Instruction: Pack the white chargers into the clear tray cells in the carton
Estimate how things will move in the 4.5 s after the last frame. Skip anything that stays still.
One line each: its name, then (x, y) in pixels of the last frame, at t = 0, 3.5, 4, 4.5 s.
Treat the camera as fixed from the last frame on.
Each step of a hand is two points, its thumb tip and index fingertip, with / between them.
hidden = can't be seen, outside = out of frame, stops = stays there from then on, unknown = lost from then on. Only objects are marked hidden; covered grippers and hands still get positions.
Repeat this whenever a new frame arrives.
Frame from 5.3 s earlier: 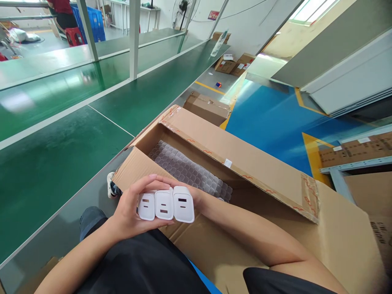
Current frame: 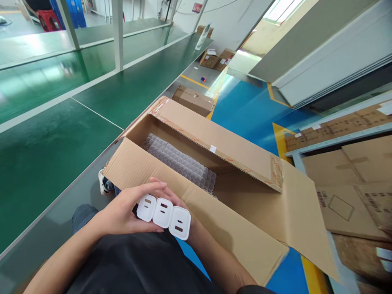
row of three white chargers: hidden hidden (197, 177) (204, 181)
left hand: (164, 233)/(169, 182) (170, 187)/(167, 173) (171, 185)/(167, 171) (178, 191)/(182, 163)

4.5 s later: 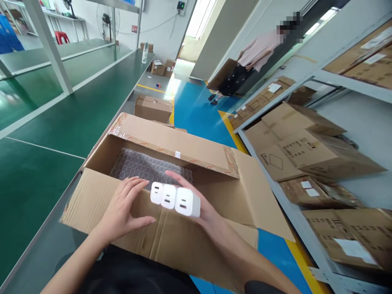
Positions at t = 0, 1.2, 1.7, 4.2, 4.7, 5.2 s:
row of three white chargers: (173, 198) (147, 252) (144, 252) hidden hidden hidden
left hand: (153, 216)/(149, 184) (143, 285)/(142, 240) (138, 283)/(139, 240) (151, 213)/(148, 195) (153, 207)/(148, 196) (152, 212)/(147, 197)
right hand: (179, 191)/(164, 172) (146, 226)/(127, 202) (144, 227)/(125, 202) (184, 189)/(174, 185) (183, 199)/(186, 199) (184, 204)/(189, 205)

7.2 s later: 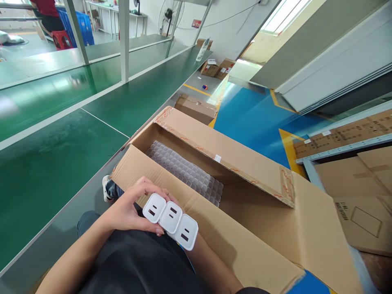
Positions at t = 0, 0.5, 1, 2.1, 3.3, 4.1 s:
row of three white chargers: (171, 218) (170, 220) (136, 200) (43, 258) (43, 262) (40, 243)
left hand: (162, 233)/(164, 199) (161, 233)/(164, 200) (64, 200)/(64, 187) outside/(5, 272) (10, 265)/(3, 282) outside/(11, 247)

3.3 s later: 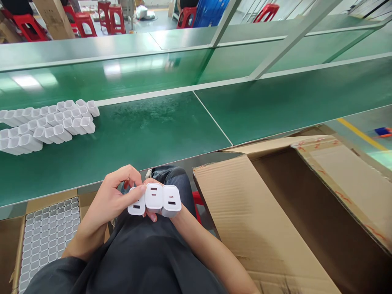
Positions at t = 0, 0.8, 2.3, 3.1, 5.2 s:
row of three white chargers: (154, 198) (145, 180) hidden hidden hidden
left hand: (143, 184)/(137, 191) (126, 159)/(127, 168) unknown
right hand: (159, 191)/(142, 186) (155, 178)/(142, 173) outside/(328, 280) (272, 281)/(255, 252) (188, 197)/(152, 187)

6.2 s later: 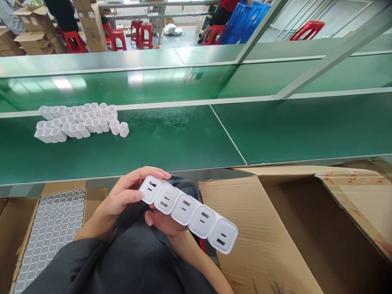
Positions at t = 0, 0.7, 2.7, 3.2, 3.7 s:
row of five white chargers: (185, 209) (178, 205) (168, 198) (163, 196) (172, 206)
left hand: (142, 193)/(162, 178) (167, 200)/(161, 183) (181, 219)/(178, 195) (185, 213)/(183, 207) (159, 192)/(166, 186)

